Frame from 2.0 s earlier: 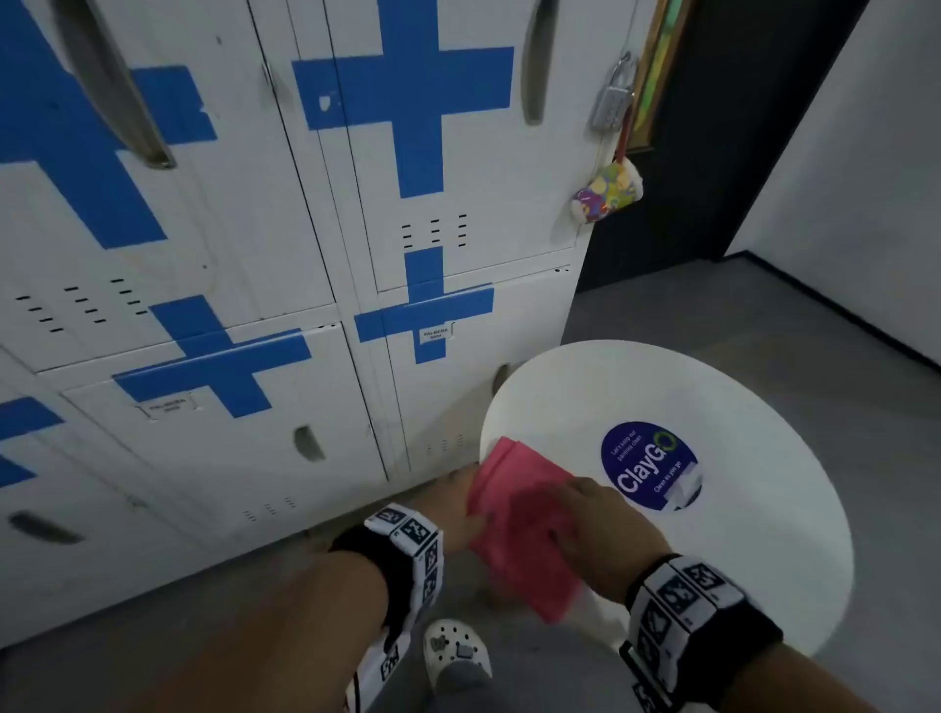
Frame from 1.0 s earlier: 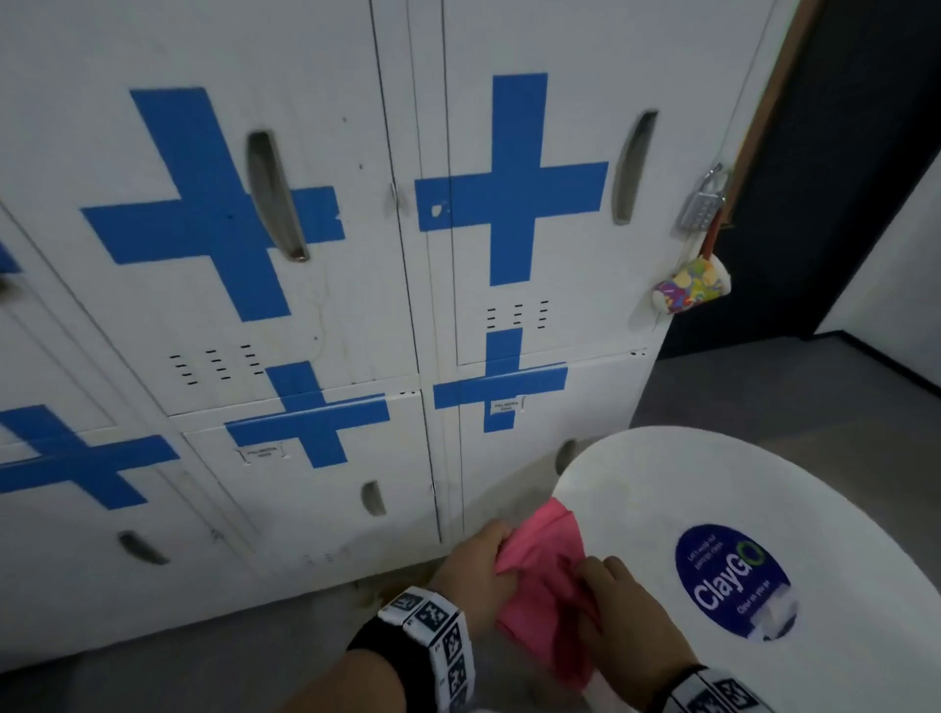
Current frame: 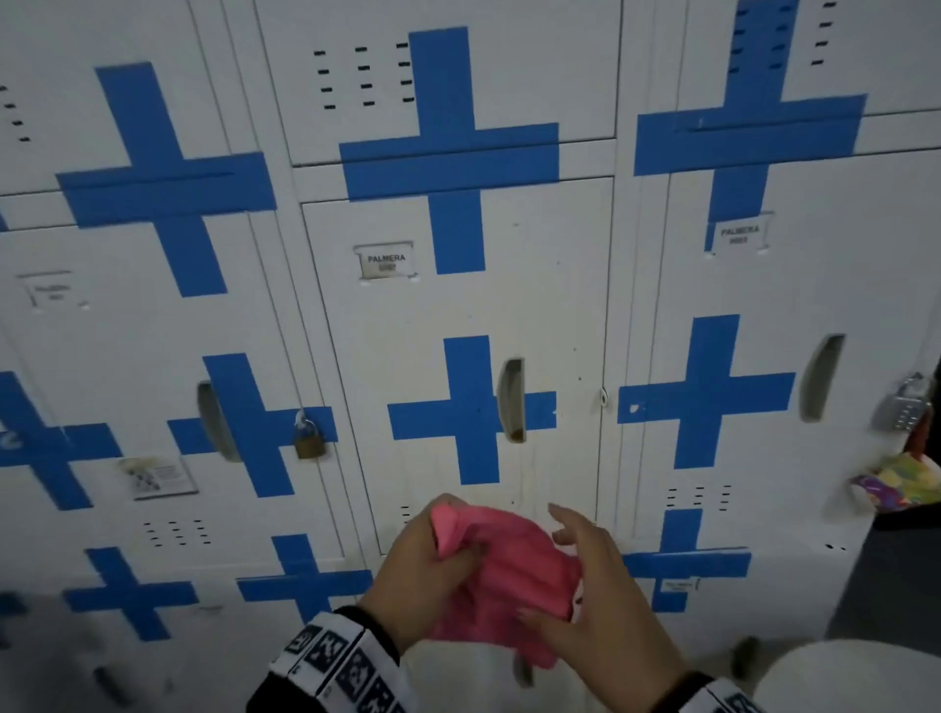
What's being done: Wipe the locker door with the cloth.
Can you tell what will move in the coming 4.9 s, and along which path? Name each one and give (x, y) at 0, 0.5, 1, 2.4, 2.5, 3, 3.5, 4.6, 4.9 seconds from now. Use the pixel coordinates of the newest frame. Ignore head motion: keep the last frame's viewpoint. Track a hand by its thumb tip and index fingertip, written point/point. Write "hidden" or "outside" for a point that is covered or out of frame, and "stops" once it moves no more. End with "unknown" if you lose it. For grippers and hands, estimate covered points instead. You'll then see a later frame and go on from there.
pink cloth: (503, 578) (514, 488) (586, 349) (565, 313) (572, 287) (586, 258) (548, 278) (552, 277) (527, 315)
left hand: (479, 543)/(480, 538) (498, 463)/(482, 464) (472, 352)/(474, 341) (411, 328)/(389, 265) (411, 327)/(388, 265) (411, 328)/(389, 264) (411, 329)/(388, 265) (417, 327)/(388, 265) (418, 334)/(392, 272)
right hand: (504, 608)/(540, 508) (563, 414)/(541, 418) (600, 315)/(596, 263) (565, 354)/(522, 301) (566, 327)/(534, 272) (537, 288)/(528, 218) (509, 307)/(489, 240) (509, 303)/(493, 237) (499, 346)/(462, 289)

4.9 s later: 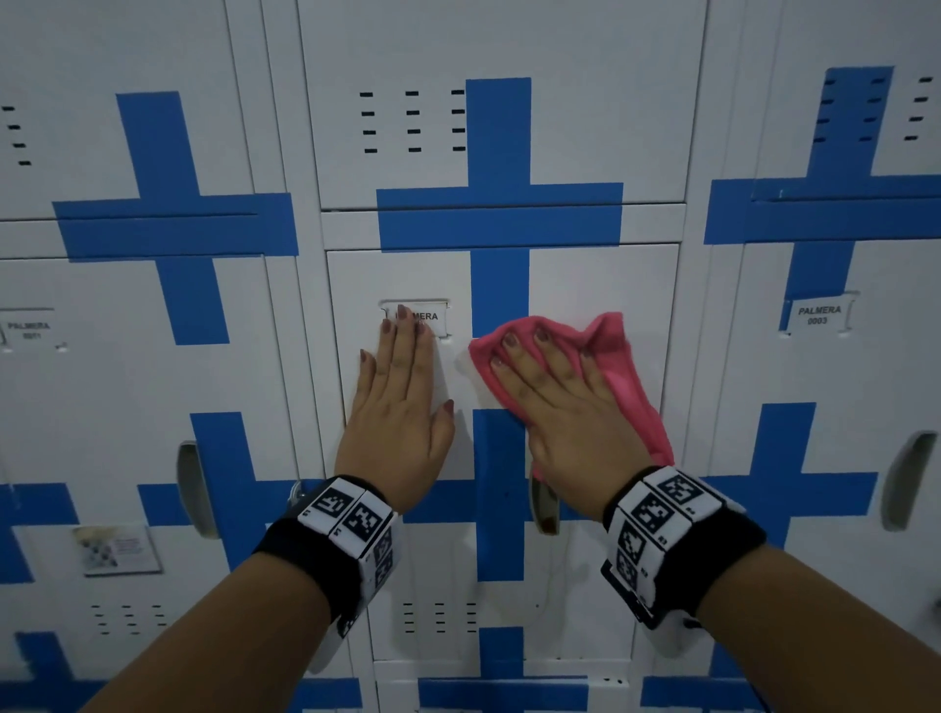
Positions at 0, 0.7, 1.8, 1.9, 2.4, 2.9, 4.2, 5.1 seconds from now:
pink cloth: (573, 385) (601, 361) (627, 397) (633, 389) (627, 386) (621, 460) (629, 491) (618, 515)
right hand: (538, 419)/(499, 350) (561, 384)/(542, 313) (592, 426)/(556, 363) (602, 412)/(570, 345) (593, 411)/(574, 341) (585, 501)/(566, 417) (597, 524)/(572, 449) (583, 546)/(586, 463)

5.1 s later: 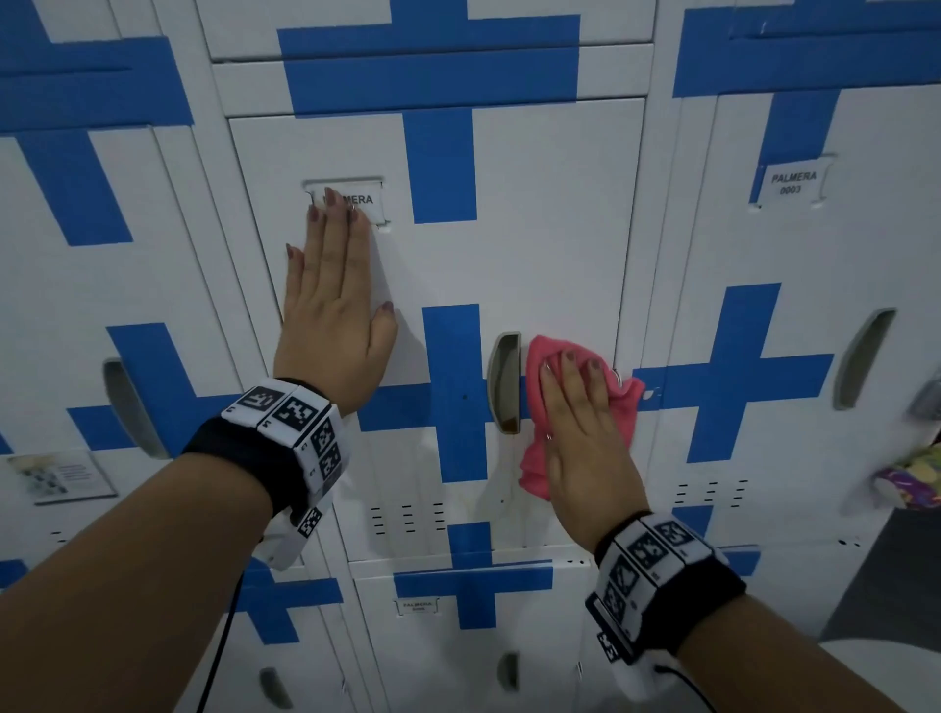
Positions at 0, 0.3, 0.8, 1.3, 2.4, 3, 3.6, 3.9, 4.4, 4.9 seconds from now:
pink cloth: (576, 412) (583, 427) (582, 449) (603, 345) (571, 489) (522, 460) (410, 359) (414, 325) (411, 320) (402, 323)
left hand: (381, 299)/(351, 210) (383, 300)/(350, 211) (380, 298)/(349, 210) (388, 298)/(349, 210) (398, 306)/(354, 216) (472, 410)/(501, 391) (390, 335)/(402, 312) (394, 308)/(394, 274) (392, 365)/(400, 279) (456, 347)/(426, 272)
right hand: (541, 443)/(545, 364) (556, 486)/(534, 392) (583, 507)/(533, 422) (544, 409)/(573, 293) (565, 461)/(520, 432) (515, 382)/(508, 371) (550, 300)/(549, 219) (544, 306)/(543, 226) stops

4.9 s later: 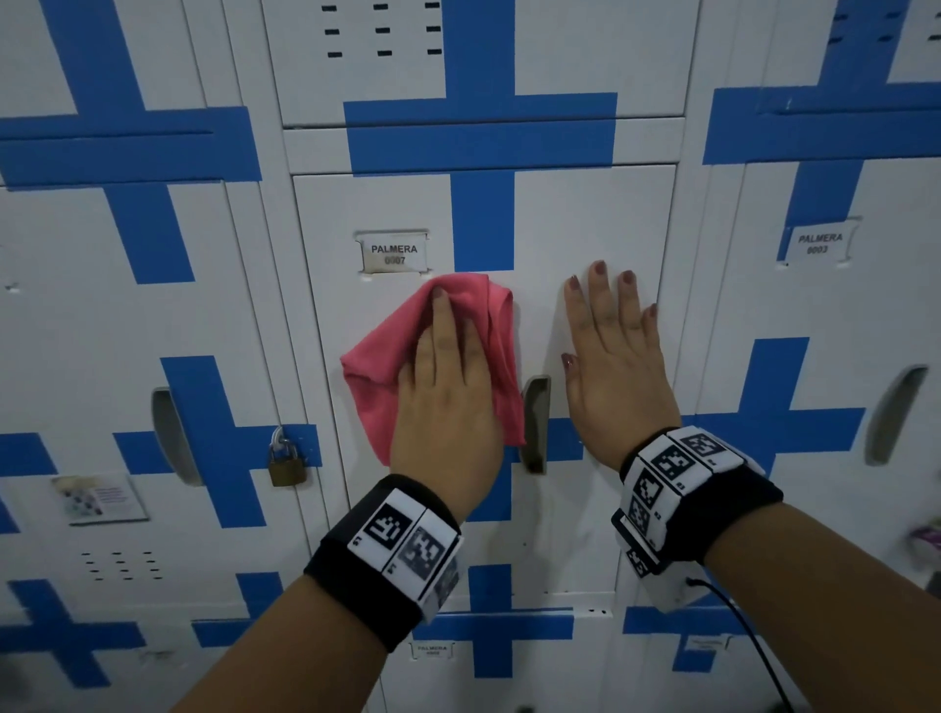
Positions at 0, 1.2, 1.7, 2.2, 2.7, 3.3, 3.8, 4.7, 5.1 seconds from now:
pink cloth: (438, 365) (444, 377) (456, 445) (447, 379) (434, 418) (441, 448) (445, 475) (426, 444) (454, 470)
left hand: (489, 389)/(463, 317) (457, 405)/(459, 334) (469, 493)/(496, 414) (464, 417)/(458, 338) (434, 496)/(461, 389) (466, 502)/(464, 410) (441, 527)/(484, 448) (453, 492)/(455, 410) (457, 537)/(503, 459)

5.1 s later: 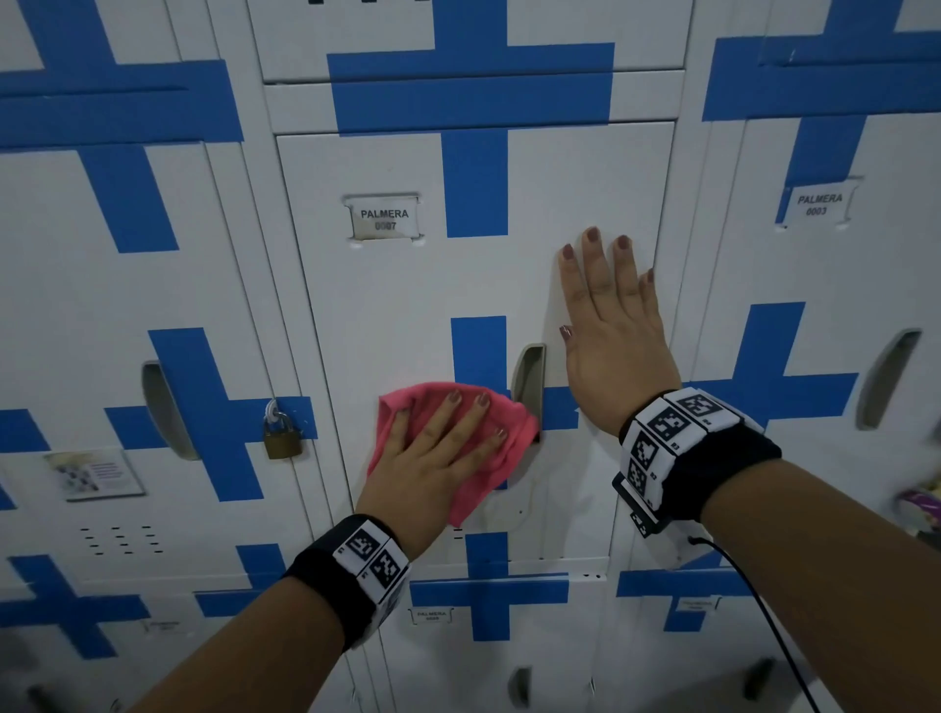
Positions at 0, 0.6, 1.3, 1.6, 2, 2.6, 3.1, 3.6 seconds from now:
pink cloth: (450, 441) (421, 463) (432, 477) (451, 485) (481, 504) (439, 449) (475, 490) (425, 514)
left hand: (454, 506)/(499, 428) (392, 522)/(458, 468) (448, 512)/(434, 440) (465, 513)/(430, 449) (485, 537)/(459, 471) (456, 487)/(438, 418) (465, 567)/(508, 475) (396, 589)/(468, 508)

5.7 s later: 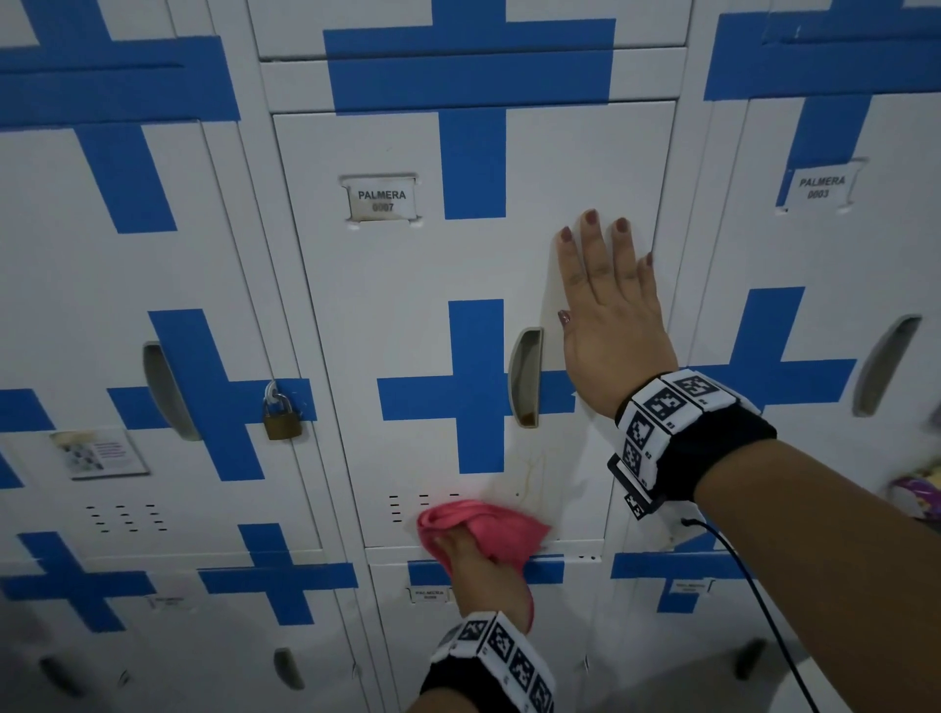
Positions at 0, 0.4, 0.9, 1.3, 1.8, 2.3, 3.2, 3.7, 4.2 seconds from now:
pink cloth: (485, 535) (503, 591) (524, 526) (609, 468) (604, 413) (583, 442) (513, 490) (535, 492) (499, 513)
left hand: (489, 562)/(454, 530) (490, 565)/(502, 551) (523, 514)/(539, 484) (464, 408)/(475, 369) (461, 400)/(460, 337) stops
right hand: (573, 312)/(571, 231) (574, 311)/(577, 233) (507, 518)/(523, 470) (635, 441)/(638, 403) (563, 444)/(586, 371) (555, 490)/(558, 402) (497, 556)/(477, 454) (546, 562)/(497, 474) (520, 588)/(464, 531)

